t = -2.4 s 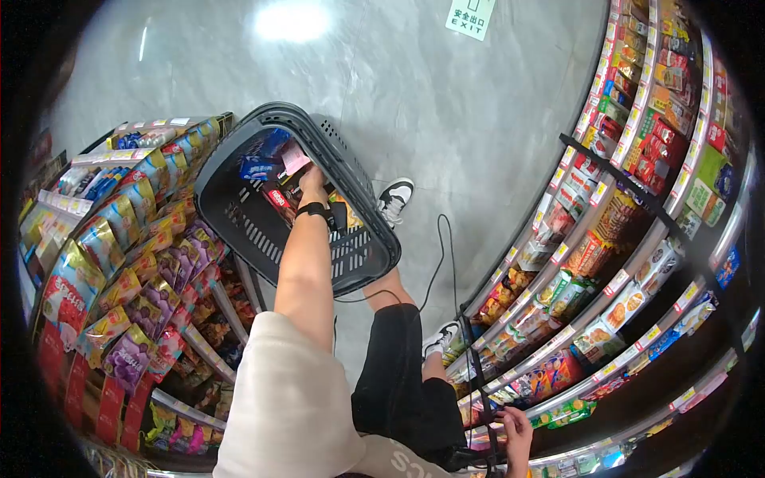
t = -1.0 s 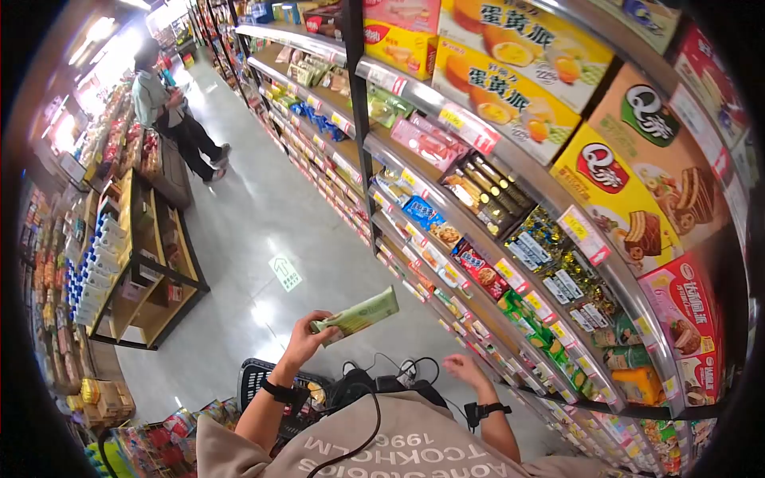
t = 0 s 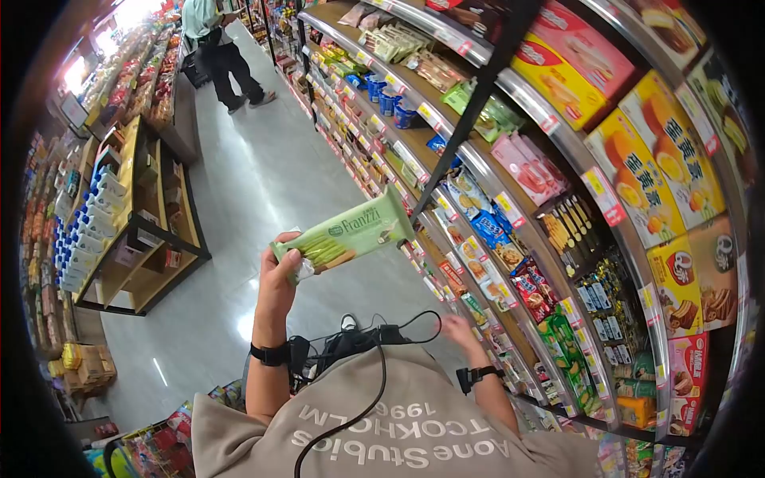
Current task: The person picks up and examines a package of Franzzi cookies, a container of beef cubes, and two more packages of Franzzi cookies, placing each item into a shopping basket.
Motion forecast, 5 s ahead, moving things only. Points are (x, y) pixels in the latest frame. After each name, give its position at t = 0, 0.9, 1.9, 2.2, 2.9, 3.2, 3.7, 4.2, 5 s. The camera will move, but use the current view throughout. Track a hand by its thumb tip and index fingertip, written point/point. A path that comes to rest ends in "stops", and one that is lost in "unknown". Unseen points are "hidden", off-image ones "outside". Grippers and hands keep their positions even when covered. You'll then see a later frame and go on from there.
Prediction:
green Franzzi cookie package: (344, 237) (359, 209) (411, 146) (415, 150) (390, 109) (377, 93) (367, 85) (330, 68) (267, 67)
left hand: (295, 251)/(301, 234) (333, 201)/(337, 198) (394, 129)/(394, 129) (400, 130)/(400, 132) (375, 93)/(379, 94) (363, 80)/(368, 80) (361, 70)/(368, 73) (321, 58)/(327, 59) (252, 69)/(257, 64)
right hand: (440, 320)/(436, 323) (396, 209)/(392, 204) (439, 155)/(434, 151) (442, 160)/(437, 157) (410, 121)/(412, 122) (389, 102)/(395, 103) (374, 92)/(385, 96) (341, 71)/(344, 74) (279, 63)/(279, 67)

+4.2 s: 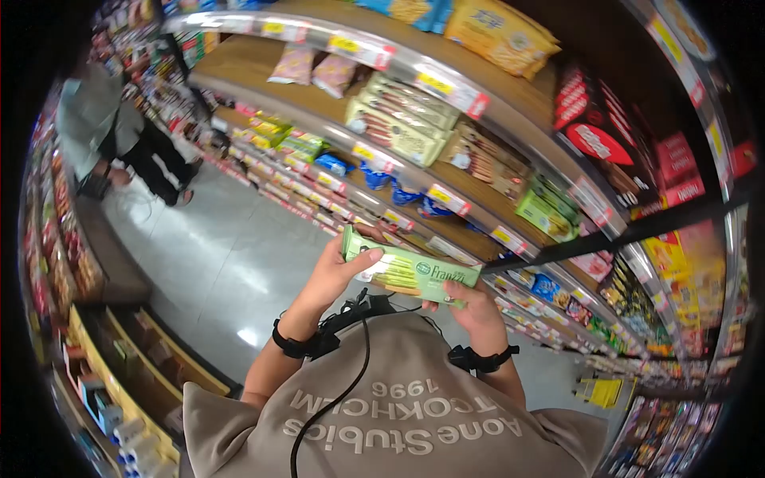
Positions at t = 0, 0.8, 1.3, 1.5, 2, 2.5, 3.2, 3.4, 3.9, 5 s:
green Franzzi cookie package: (410, 270) (277, 305) (229, 347) (228, 347) (252, 329) (335, 294) (431, 276) (445, 276) (471, 286) (519, 354)
left hand: (379, 252)/(380, 239) (259, 327)/(242, 297) (221, 366)/(201, 346) (220, 367)/(201, 349) (240, 345)/(220, 325) (312, 304)/(295, 276) (408, 276)/(401, 243) (425, 274)/(423, 242) (450, 281)/(453, 251) (508, 341)/(522, 317)
right hand: (447, 283)/(431, 264) (307, 300)/(294, 287) (244, 339)/(239, 328) (243, 336)/(239, 326) (272, 320)/(268, 311) (364, 291)/(358, 287) (455, 286)/(448, 277) (471, 287)/(462, 280) (490, 301)/(485, 294) (527, 372)/(520, 368)

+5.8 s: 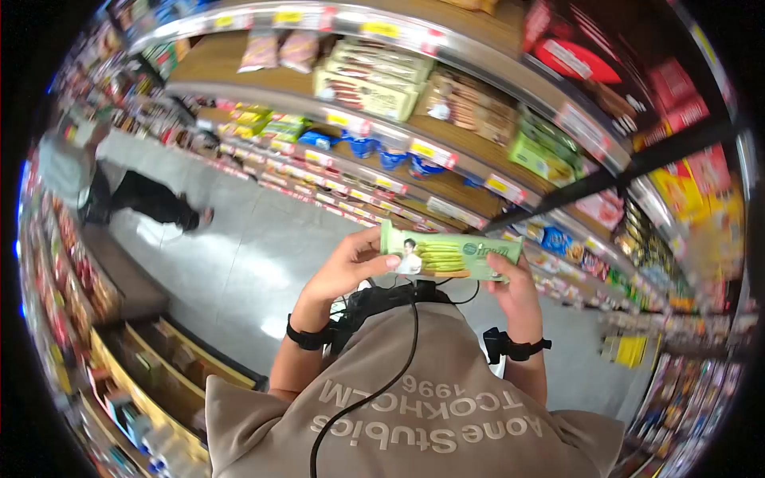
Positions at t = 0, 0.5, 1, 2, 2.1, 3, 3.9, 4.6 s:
green Franzzi cookie package: (451, 255) (416, 249) (406, 249) (367, 246) (375, 246) (464, 235) (510, 152) (534, 170)
left hand: (395, 260)/(404, 241) (340, 244)/(342, 255) (337, 234)/(333, 245) (294, 252)/(292, 269) (303, 249)/(299, 265) (425, 215)/(434, 200) (498, 141)/(493, 141) (528, 157)/(515, 153)
right hand: (492, 253)/(492, 241) (453, 245)/(451, 237) (485, 243)/(451, 246) (445, 215)/(418, 233) (453, 218)/(428, 239) (543, 242)/(517, 253) (592, 246)/(578, 249) (600, 270)/(588, 273)

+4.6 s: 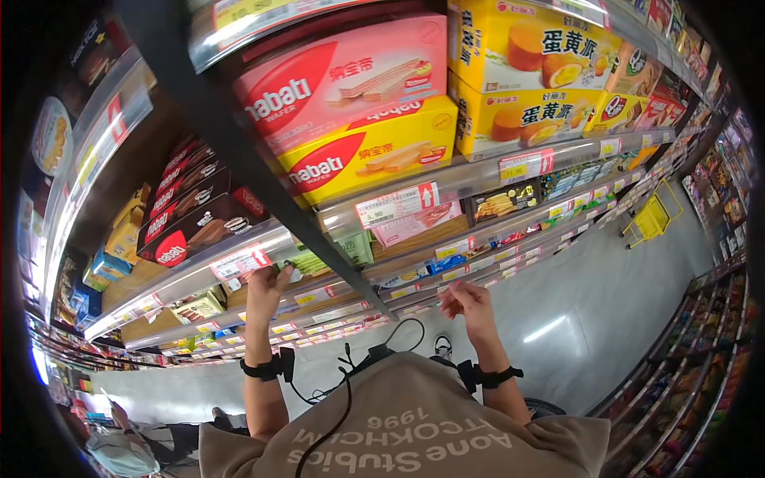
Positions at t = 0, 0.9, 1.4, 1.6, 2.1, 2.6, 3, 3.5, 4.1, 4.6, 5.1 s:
green Franzzi cookie package: (323, 257) (327, 258) (327, 258) (327, 258) (324, 254) (243, 293) (220, 314) (309, 356) (400, 334) (417, 337) (418, 339)
left hand: (290, 270)/(283, 274) (305, 293)/(276, 268) (293, 302)/(283, 286) (282, 307)/(275, 289) (289, 282)/(284, 280) (217, 311)/(218, 312) (202, 343)/(202, 341) (264, 361)/(263, 356) (308, 335)/(314, 336) (287, 294)/(287, 293) (286, 269)/(282, 270)
right hand: (453, 285)/(445, 297) (470, 253)/(464, 269) (462, 282)/(457, 293) (454, 306)/(446, 315) (400, 362)/(394, 370) (397, 372)/(392, 377) (373, 372)/(369, 377) (342, 381)/(343, 372) (416, 345)/(411, 346) (433, 345)/(428, 346) (433, 347)/(428, 349)

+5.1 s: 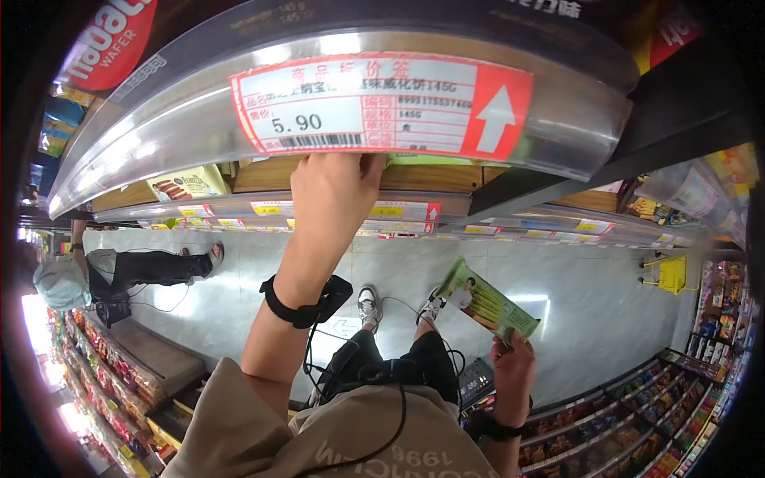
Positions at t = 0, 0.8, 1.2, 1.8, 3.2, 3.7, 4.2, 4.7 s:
green Franzzi cookie package: (489, 304) (482, 298) (487, 295) (509, 288) (449, 118) (448, 118) (444, 129) (443, 136)
green Franzzi cookie package: (436, 160) (424, 175) (423, 172) (423, 174) (429, 191) stops
left hand: (377, 153)/(366, 152) (355, 193)/(351, 192) (354, 193)/(351, 193) (355, 189)/(348, 185) (354, 199)/(348, 189) stops
right hand: (518, 331)/(509, 329) (510, 327)/(503, 323) (516, 325)/(507, 322) (539, 324)/(528, 317) (553, 129)/(546, 124) (528, 127)/(545, 122) (538, 137)/(545, 134) (555, 159)/(553, 145)

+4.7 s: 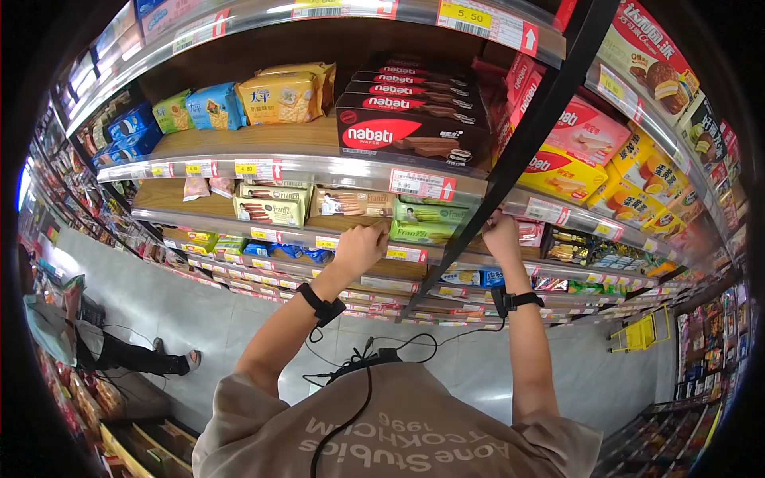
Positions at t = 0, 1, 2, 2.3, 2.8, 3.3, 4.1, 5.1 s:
left hand: (385, 236)/(383, 233) (388, 249)/(384, 236) (389, 265)/(382, 233) (373, 270)/(373, 252) (367, 278)/(369, 272) (361, 283)/(364, 278) (333, 287)/(339, 283) (483, 377)/(484, 372)
right hand: (486, 221)/(485, 215) (469, 247)/(475, 241) (468, 245)/(476, 225) (469, 244)/(475, 223) (469, 244)/(475, 225) (471, 241)/(478, 223) (442, 434)/(440, 435) (467, 462)/(465, 460)

